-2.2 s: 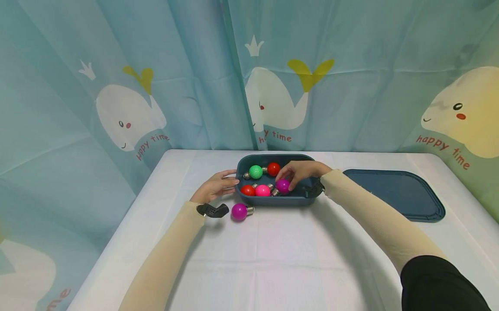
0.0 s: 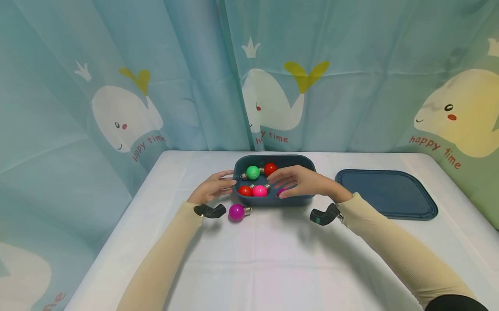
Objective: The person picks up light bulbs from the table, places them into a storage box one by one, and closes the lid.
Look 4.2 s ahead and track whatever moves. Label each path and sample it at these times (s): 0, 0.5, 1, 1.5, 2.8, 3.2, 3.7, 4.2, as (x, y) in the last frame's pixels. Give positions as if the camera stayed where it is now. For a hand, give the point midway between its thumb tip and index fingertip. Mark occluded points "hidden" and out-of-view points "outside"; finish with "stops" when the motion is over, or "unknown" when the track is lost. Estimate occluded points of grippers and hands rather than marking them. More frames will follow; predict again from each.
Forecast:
purple light bulb: (238, 213) (238, 213) (238, 213) (238, 213) (237, 217) (238, 218) (244, 219) (253, 221)
right hand: (273, 189) (262, 206) (253, 216) (246, 216) (242, 217) (243, 218) (249, 220) (259, 222)

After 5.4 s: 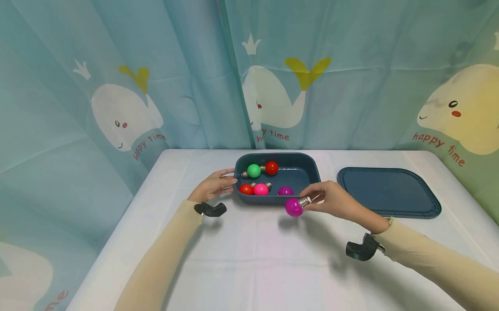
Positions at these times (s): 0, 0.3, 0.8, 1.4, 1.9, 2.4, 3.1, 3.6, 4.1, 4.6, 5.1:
purple light bulb: (296, 206) (302, 195) (300, 176) (287, 170) (282, 174) (280, 181) stops
left hand: (235, 176) (235, 176) (235, 176) (235, 176) (234, 176) (234, 176) (234, 176) (235, 176) (231, 168) (240, 156) (282, 154)
right hand: (304, 206) (310, 193) (307, 171) (292, 164) (285, 169) (283, 175) (282, 178) (283, 176) (287, 165) (304, 157) (345, 148)

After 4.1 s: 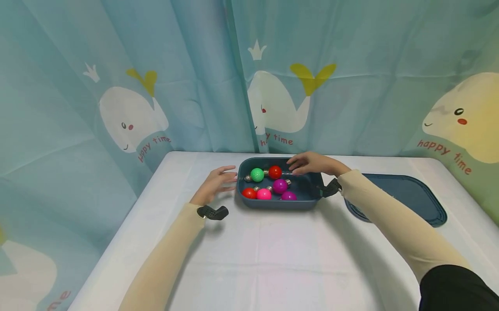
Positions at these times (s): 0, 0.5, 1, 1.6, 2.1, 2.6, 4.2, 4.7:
left hand: (234, 171) (244, 159) (286, 158) (336, 172) (351, 182) (352, 187) (350, 193) (350, 192)
right hand: (290, 169) (308, 161) (349, 153) (406, 158) (426, 170) (439, 182) unknown

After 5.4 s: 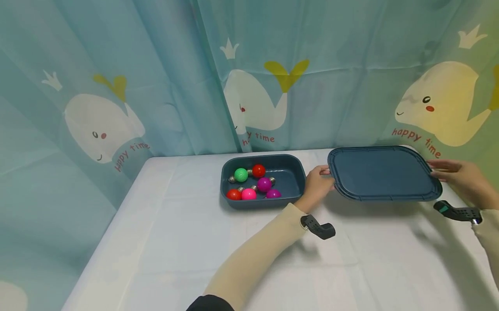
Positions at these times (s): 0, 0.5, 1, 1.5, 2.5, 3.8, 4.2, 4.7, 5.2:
dark blue box lid: (383, 174) (369, 161) (350, 156) (326, 152) (288, 142) (263, 167) (264, 174) (263, 177) hidden
left hand: (332, 173) (315, 162) (295, 156) (273, 153) (229, 146) (218, 167) (219, 174) (219, 177) unknown
right hand: (427, 165) (415, 153) (395, 150) (375, 146) (338, 135) (306, 161) (305, 168) (304, 172) unknown

